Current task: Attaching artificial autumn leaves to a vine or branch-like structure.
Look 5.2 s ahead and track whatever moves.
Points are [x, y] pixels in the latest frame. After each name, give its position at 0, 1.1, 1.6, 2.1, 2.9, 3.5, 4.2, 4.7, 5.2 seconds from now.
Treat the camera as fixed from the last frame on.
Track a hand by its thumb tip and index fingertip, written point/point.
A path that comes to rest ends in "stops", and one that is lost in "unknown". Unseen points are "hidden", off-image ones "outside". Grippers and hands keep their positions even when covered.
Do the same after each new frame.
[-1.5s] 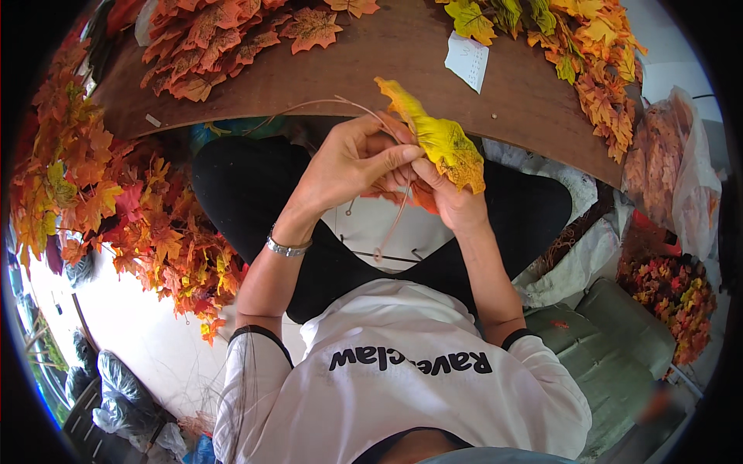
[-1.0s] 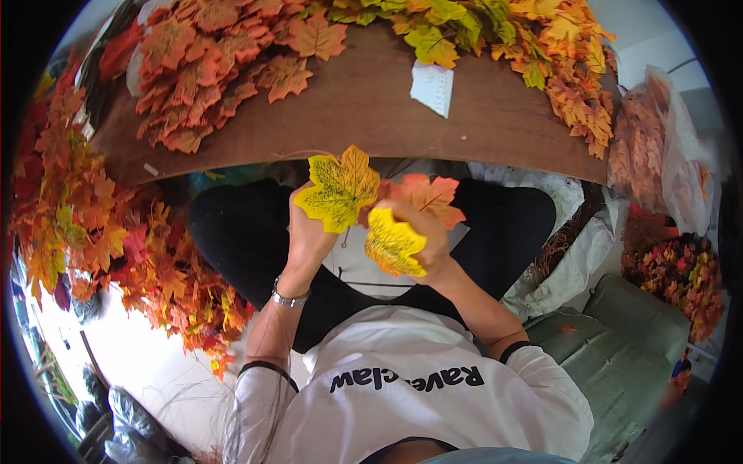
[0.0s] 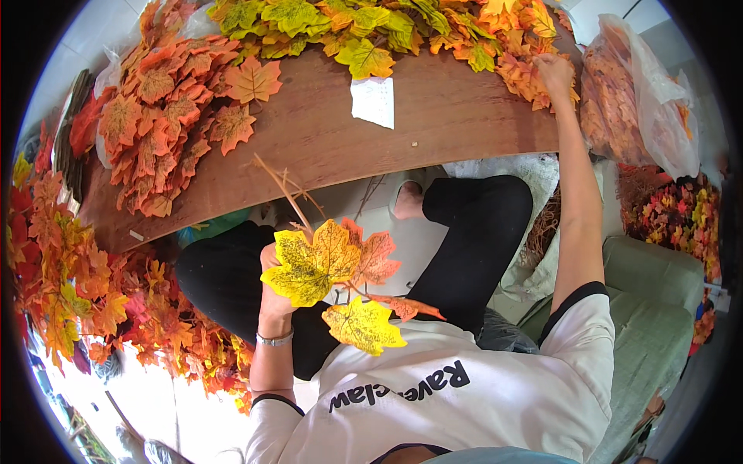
brown plastic vine with autumn leaves: [325, 261] [311, 225] [316, 234] [317, 252] [341, 283] [344, 264] [343, 256] [340, 242] [331, 243]
orange maple leaf sprig: [543, 77] [355, 345] [320, 171] [331, 172] [364, 190] [373, 187] [360, 198] [348, 196] [335, 174]
left hand: [321, 264]/[306, 250] [321, 228]/[316, 224] [328, 250]/[320, 234] [344, 254]/[330, 243] [360, 260]/[348, 247] [343, 253]/[344, 244] [344, 255]/[345, 244] [348, 250]/[336, 246] [336, 250]/[318, 241]
right hand: [536, 55]/[539, 56] [346, 316]/[333, 309] [359, 200]/[348, 200] [357, 212]/[345, 216] [362, 221]/[351, 222] [364, 219]/[357, 219] [362, 227]/[351, 211] [366, 226]/[355, 215] [352, 219]/[342, 222]

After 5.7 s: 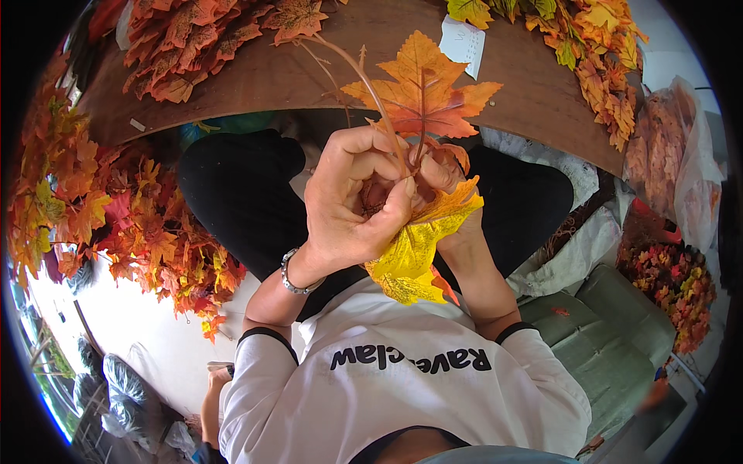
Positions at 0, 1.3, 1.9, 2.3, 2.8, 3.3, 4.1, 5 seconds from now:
brown plastic vine with autumn leaves: [404, 172] [402, 179] [413, 169] [399, 150] [384, 176] [405, 149] [368, 129] [390, 149]
orange maple leaf sprig: [424, 99] [437, 119] [457, 151] [457, 151] [417, 172] [421, 154] hidden [409, 177]
coral-red speckled maple leaf sprig: [300, 15] [300, 15] [300, 15] [300, 15] [300, 15] [300, 15] outside [420, 45]
left hand: [405, 183]/[390, 146] [422, 206]/[403, 138] [411, 186]/[413, 158] [372, 145]/[370, 134] [380, 174]/[368, 161] [411, 161]/[410, 149] [395, 143]/[395, 136] [385, 125]/[378, 111]
right hand: [426, 158]/[415, 153] [447, 178]/[436, 132] [432, 196]/[433, 143] [427, 191]/[432, 138] [406, 202]/[390, 160] [440, 91]/[439, 73] [353, 2]/[361, 3] [434, 92]/[415, 103]

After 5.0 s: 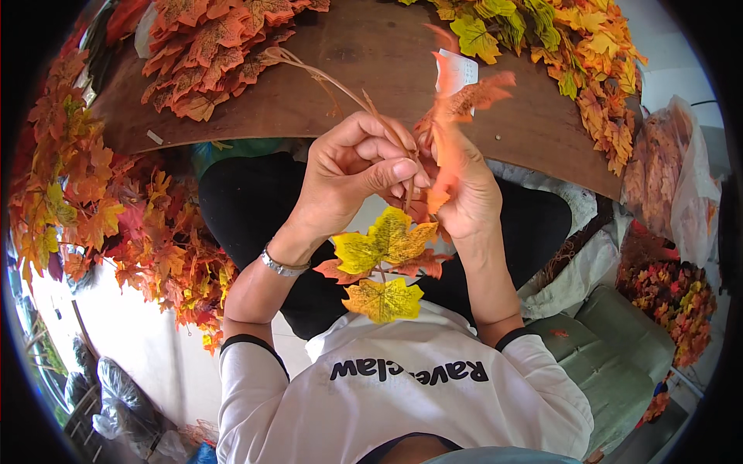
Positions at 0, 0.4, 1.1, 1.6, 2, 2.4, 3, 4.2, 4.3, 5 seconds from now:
brown plastic vine with autumn leaves: [409, 186] [406, 189] [390, 185] [400, 168] [416, 180] [410, 185] [425, 184] [412, 173] stops
orange maple leaf sprig: [425, 211] [422, 209] [410, 199] [382, 216] [413, 224] [414, 223] [428, 211] [383, 237] stops
coral-red speckled maple leaf sprig: [455, 116] [422, 79] [428, 104] [430, 116] [443, 144] [431, 162] [449, 159] [368, 201] [368, 201] [375, 200]
yellow maple leaf sprig with red tips: hidden hidden hidden hidden hidden hidden [610, 57] [403, 82] [403, 82] [416, 88]
left hand: [405, 164]/[400, 150] [407, 160]/[399, 133] [401, 144]/[391, 125] [382, 137]/[384, 117] [396, 165]/[395, 153] [401, 181]/[400, 166] [415, 178]/[414, 163] [407, 151]/[405, 139] [407, 152]/[405, 140] [413, 148]/[411, 136]
right hand: [449, 134]/[432, 143] [442, 131]/[422, 145] [425, 151]/[419, 145] [425, 155]/[398, 148] [599, 55]/[592, 51] [627, 69]/[624, 68] [610, 44]/[610, 44] [438, 120]/[414, 125] [438, 121]/[413, 125] [440, 134]/[429, 144]

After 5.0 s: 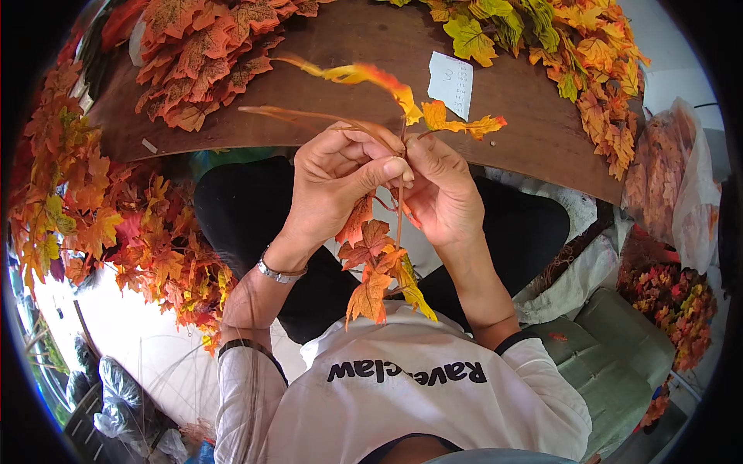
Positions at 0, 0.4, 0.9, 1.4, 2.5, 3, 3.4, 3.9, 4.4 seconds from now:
brown plastic vine with autumn leaves: [401, 186] [396, 191] [393, 168] [369, 196] [341, 171] [375, 392] [223, 349] [260, 281] [285, 236]
orange maple leaf sprig: [371, 249] [371, 250] [458, 278] hidden hidden hidden hidden hidden hidden
coral-red speckled maple leaf sprig: [355, 218] [384, 207] [386, 267] [350, 313] [286, 248] [249, 374] [239, 429] [299, 329] hidden
yellow maple leaf sprig with red tips: [401, 97] [414, 123] [399, 114] [431, 223] [321, 157] [299, 409] [172, 397] [251, 277] [300, 232]
left hand: [396, 161]/[395, 148] [391, 161]/[395, 136] [371, 137]/[381, 128] [401, 218]/[403, 212] [307, 163]/[300, 139] [327, 390]/[340, 384] [171, 418]/[193, 381] [249, 274]/[294, 202] [307, 216]/[322, 205]
right hand: [425, 146]/[414, 157] [411, 164]/[408, 161] [414, 165]/[387, 179] [372, 156]/[342, 134] [526, 285]/[516, 251] [593, 213]/[594, 195] [320, 276]/[312, 273] outside outside

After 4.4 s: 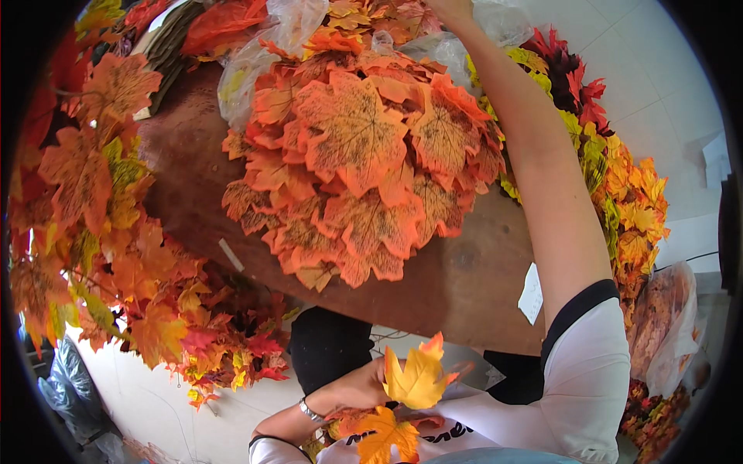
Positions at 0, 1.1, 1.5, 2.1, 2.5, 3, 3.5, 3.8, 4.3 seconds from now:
brown plastic vine with autumn leaves: [389, 404] [471, 402] [488, 412] [492, 416] [488, 417] [487, 418] [483, 416] [484, 415] [500, 435]
coral-red speckled maple leaf sprig: hidden [510, 427] [513, 415] [507, 451] [506, 450] hidden hidden hidden hidden
yellow maple leaf sprig with red tips: [404, 404] [454, 396] [488, 412] [467, 418] [462, 419] [486, 421] [499, 417] [486, 427] [480, 460]
pale pink-orange maple leaf sprig: hidden [545, 287] [540, 340] [553, 343] [540, 355] [533, 366] [529, 375] [519, 395] [512, 441]
left hand: [414, 394]/[424, 384] [479, 382]/[490, 354] [497, 401]/[507, 370] [517, 380]/[524, 353] [505, 392]/[510, 362] [492, 404]/[500, 370] [499, 405]/[507, 386] [497, 396]/[510, 386] [512, 423]/[520, 415]
right hand: outside [552, 329]/[542, 321] [543, 372]/[539, 360] [537, 376]/[515, 385] [528, 382]/[514, 388] [519, 392]/[512, 385] [509, 389]/[494, 375] [491, 400]/[497, 389] [535, 395]/[533, 379]

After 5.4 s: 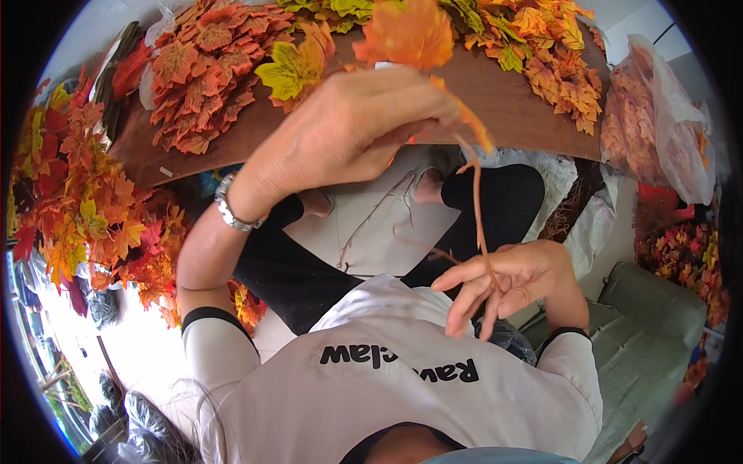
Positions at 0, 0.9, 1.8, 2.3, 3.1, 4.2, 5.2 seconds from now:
brown plastic vine with autumn leaves: [453, 130] [325, 192] [259, 246] [214, 206] [117, 230] [345, 188] [351, 216]
coral-red speckled maple leaf sprig: hidden [369, 100] [287, 145] [266, 88] hidden [380, 109] [363, 125]
yellow maple leaf sprig with red tips: hidden [364, 176] [263, 212] [237, 160] [195, 168] [331, 151] [304, 167]
pale pink-orange maple leaf sprig: [406, 35] [332, 125] [265, 113] [199, 107] hidden [386, 169] [376, 182]
left hand: [411, 120]/[436, 115] [317, 193]/[316, 174] [233, 223]/[247, 208] [215, 130]/[232, 122] [112, 71]/[133, 54] [366, 205]/[352, 182] [342, 226]/[350, 220]
right hand: [500, 312]/[437, 283] [343, 272]/[323, 284] [462, 326]/[446, 313] [435, 373]/[438, 371] unknown

